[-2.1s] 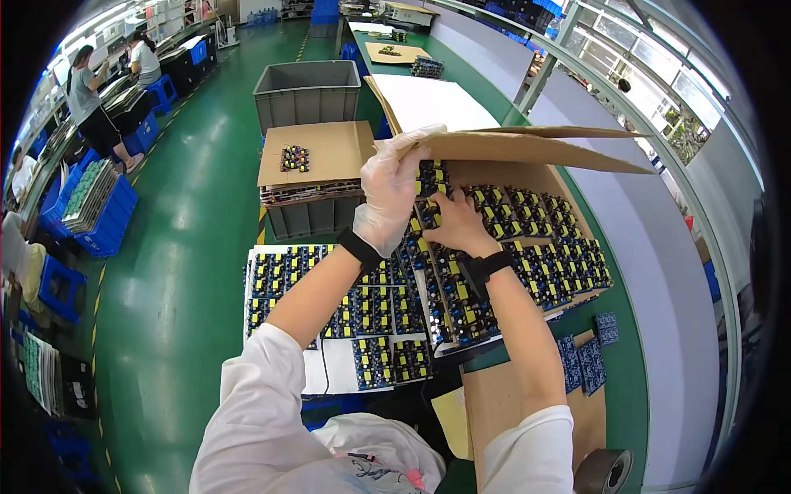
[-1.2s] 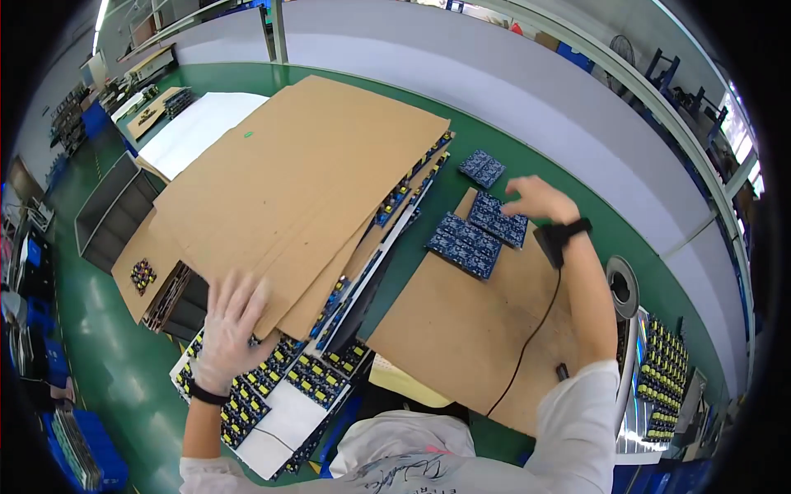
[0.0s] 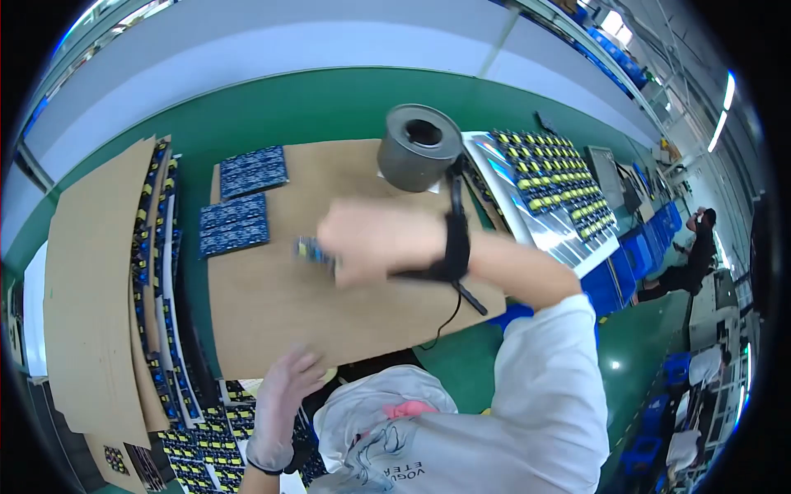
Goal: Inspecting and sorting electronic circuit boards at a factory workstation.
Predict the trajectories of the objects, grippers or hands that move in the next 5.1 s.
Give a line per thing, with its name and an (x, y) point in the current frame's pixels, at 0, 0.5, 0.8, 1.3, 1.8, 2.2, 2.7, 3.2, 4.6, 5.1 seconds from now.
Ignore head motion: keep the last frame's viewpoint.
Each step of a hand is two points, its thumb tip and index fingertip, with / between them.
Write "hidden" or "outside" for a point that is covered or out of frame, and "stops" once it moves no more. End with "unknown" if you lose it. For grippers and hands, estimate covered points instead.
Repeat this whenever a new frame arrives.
blue circuit board panel: (314, 252) (343, 283) (332, 286) (334, 289) (328, 275) (327, 281) (325, 278) (331, 277) (331, 272) (335, 270)
black hand brush: (470, 298) (457, 271) (487, 140) (443, 135) (450, 144) (344, 265) (314, 295) (328, 238) (368, 271) (407, 276)
left hand: (285, 367)/(300, 349) (315, 338)/(336, 320) (324, 319)/(324, 307) (319, 320)/(316, 303) (323, 317)/(313, 294) (333, 317)/(318, 293) (334, 311)/(319, 285) (336, 311)/(322, 286) (309, 313)/(322, 290) (300, 317)/(311, 294)
right hand: (347, 264)/(358, 249) (467, 298)/(475, 288) (513, 160)/(518, 157) (449, 124)/(458, 124) (476, 152)/(476, 142) (398, 274)/(372, 266) (383, 271)/(350, 263) (387, 231)/(360, 217) (427, 281)/(401, 272) (398, 280)/(393, 270)

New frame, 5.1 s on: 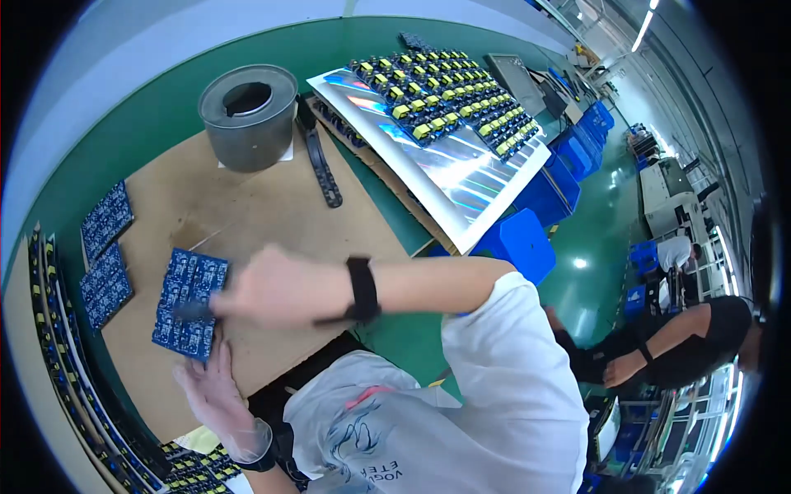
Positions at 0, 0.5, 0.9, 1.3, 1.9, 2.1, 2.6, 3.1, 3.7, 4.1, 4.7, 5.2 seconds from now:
blue circuit board panel: (190, 303) (197, 285) (188, 284) (189, 263) (193, 267) (199, 269) (188, 304) (154, 318) stops
blue circuit board panel: (424, 119) (424, 119) (424, 119) (424, 119) (424, 119) (424, 119) (424, 119) (424, 119) (407, 106) (355, 156) (217, 341) (220, 318)
black hand brush: (201, 311) (202, 288) (197, 289) (158, 277) (181, 236) (215, 319) (190, 258) (210, 218) (373, 106) (350, 71) (244, 83) (252, 87)
left hand: (175, 371)/(181, 338) (198, 340)/(196, 316) (195, 330)/(185, 309) (199, 301)/(186, 286) (204, 303)/(189, 288) (208, 313)/(190, 296) (197, 348)/(182, 330) (162, 376)/(152, 350) (200, 383)/(201, 367) (261, 345)/(256, 317) (210, 361)/(215, 330) (225, 350)/(223, 318)
right hand: (237, 296)/(225, 288) (247, 266)/(222, 265) (233, 276)/(213, 266) (187, 272)/(164, 278) (207, 241)/(188, 236) (236, 271)/(210, 280) (238, 239)/(215, 234) (253, 203)/(230, 187) (392, 123)/(409, 110) (360, 153)/(360, 143) (268, 71)/(283, 62) (280, 81)/(269, 76)

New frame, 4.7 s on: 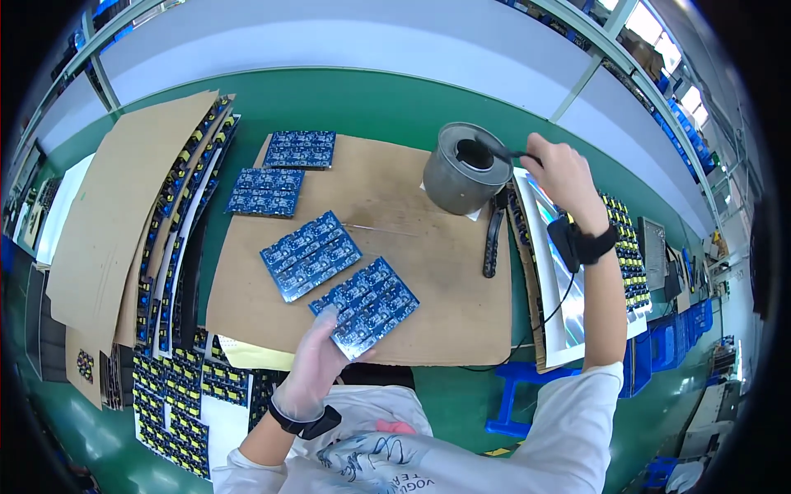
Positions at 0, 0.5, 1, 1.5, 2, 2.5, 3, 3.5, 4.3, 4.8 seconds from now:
blue circuit board panel: (365, 308) (378, 295) (385, 286) (385, 287) (385, 282) (383, 286) (381, 282) (390, 280) (393, 280) (401, 270)
blue circuit board panel: hidden hidden hidden hidden hidden hidden hidden hidden (574, 202) (569, 226)
black hand brush: (501, 151) (500, 156) (476, 190) (376, 300) (449, 243) (401, 318) (404, 321) (431, 233) (554, 178) (597, 204)
left hand: (340, 315)/(356, 298) (356, 318)/(368, 295) (364, 321)/(372, 289) (370, 324)/(375, 292) (368, 313)/(378, 286) (342, 300)/(369, 286) (335, 298)/(367, 285) (367, 314)/(372, 286) (326, 345)/(319, 307) (366, 322)/(361, 284)
right hand: (522, 157)/(533, 157) (521, 167)/(515, 157) (504, 226)/(494, 204) (445, 309)/(419, 284) (464, 293)/(442, 271) (453, 345)/(428, 326) (468, 336)/(444, 315) (445, 281)/(426, 259) (562, 207)/(576, 208) (561, 240)/(563, 246)

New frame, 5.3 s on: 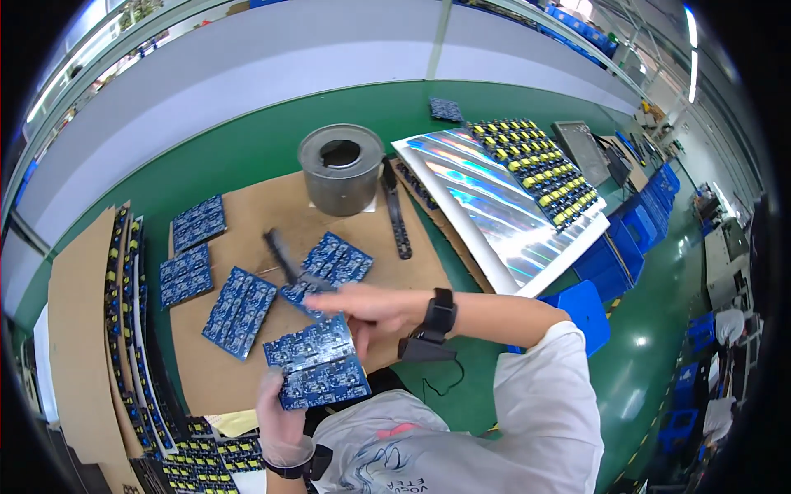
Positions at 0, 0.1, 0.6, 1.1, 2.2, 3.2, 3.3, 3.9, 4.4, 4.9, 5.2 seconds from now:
blue circuit board panel: (316, 363) (310, 373) (298, 366) (286, 352) (282, 366) (280, 352) (279, 351) (277, 352) (279, 351) (275, 346) (275, 346)
black hand brush: (293, 270) (307, 226) (344, 155) (365, 146) (294, 332) (298, 373) (298, 352) (312, 365) (280, 313) (323, 258) (485, 53)
left hand: (267, 377)/(280, 358) (263, 390)/(272, 371) (275, 394)/(280, 375) (257, 382)/(261, 358) (264, 397)/(257, 372) (260, 385)/(259, 364) (260, 384)/(258, 364) (242, 391)/(249, 369) (253, 389)/(259, 364) (265, 382)/(264, 359) (226, 373)/(236, 376)
right hand: (316, 291)/(329, 324) (326, 254)/(349, 276) (361, 145)/(362, 145) (385, 162)/(384, 154) (346, 353)/(321, 350) (358, 357)/(324, 353) (357, 352)/(324, 348) (368, 372)/(336, 365) (328, 323)/(302, 314) (373, 270)/(356, 242) (479, 73)/(478, 82)

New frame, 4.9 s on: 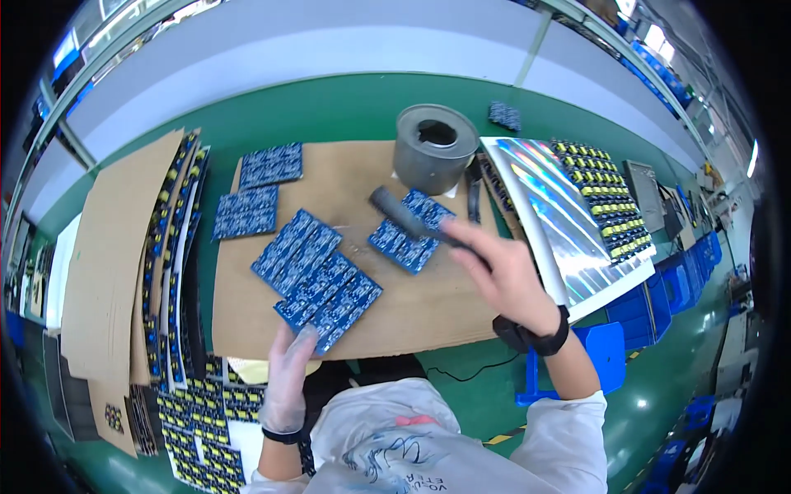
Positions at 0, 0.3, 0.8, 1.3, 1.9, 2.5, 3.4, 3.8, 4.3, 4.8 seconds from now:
blue circuit board panel: (504, 116) (504, 116) (498, 114) (494, 107) (435, 89) (337, 311) (389, 328) (377, 310) (399, 315) (406, 324)
black hand brush: (412, 225) (590, 76) (497, 97) (489, 94) (494, 39) (372, 216) (439, 132) (460, 142) (424, 286) (407, 323)
left hand: (310, 336)/(313, 313) (265, 319)/(274, 325) (258, 345)/(263, 353) (266, 355)/(268, 357) (229, 318)/(249, 317) (285, 323)/(314, 299) (365, 352)/(365, 329) (353, 334)/(355, 312) (370, 328)/(383, 307) (376, 338)/(383, 325)
right hand: (456, 249)/(449, 217) (582, 93)/(579, 101) (490, 114)/(507, 112) (488, 116)/(503, 113) (502, 96)/(489, 86) (367, 295)/(399, 285) (463, 135)/(462, 130) (483, 173)/(477, 153) (466, 317)/(445, 293) (460, 342)/(431, 326)

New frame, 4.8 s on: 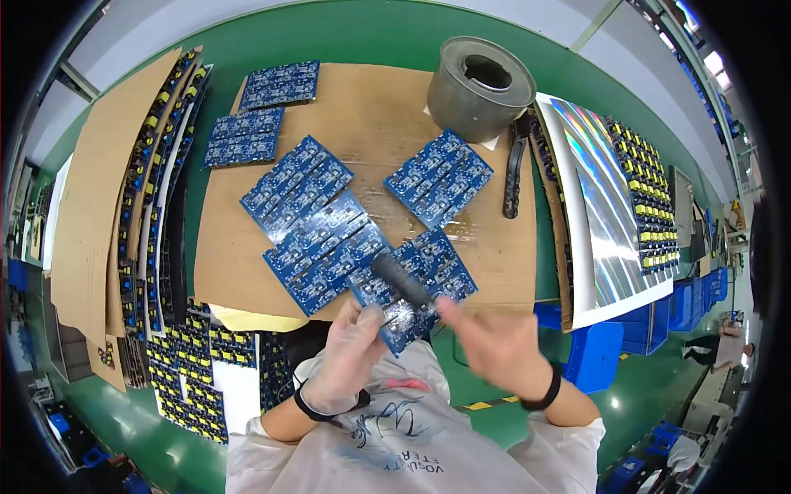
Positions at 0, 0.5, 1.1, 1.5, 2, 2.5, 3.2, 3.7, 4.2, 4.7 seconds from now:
blue circuit board panel: (413, 288) (422, 287) (427, 277) (421, 280) (420, 279) (419, 281) (417, 277) (414, 281) (430, 280) (415, 263)
black hand brush: (415, 291) (489, 252) (433, 337) (488, 285) (466, 303) (494, 287) (550, 182) (476, 71) (516, 92) (518, 133)
left hand: (377, 305)/(387, 288) (379, 307)/(394, 286) (381, 304)/(394, 300) (380, 302)/(388, 296) (377, 298)/(387, 298) (381, 301)/(387, 294) (373, 297)/(380, 286) (364, 301)/(373, 288) (383, 298)/(389, 292) (378, 285)/(387, 276)
right hand: (471, 325)/(444, 303) (512, 294)/(497, 269) (502, 343)/(480, 330) (525, 324)/(510, 299) (515, 340)/(499, 319) (519, 339)/(501, 322) (581, 227)/(575, 199) (509, 72)/(502, 70) (551, 110)/(544, 95) (554, 180)/(546, 151)

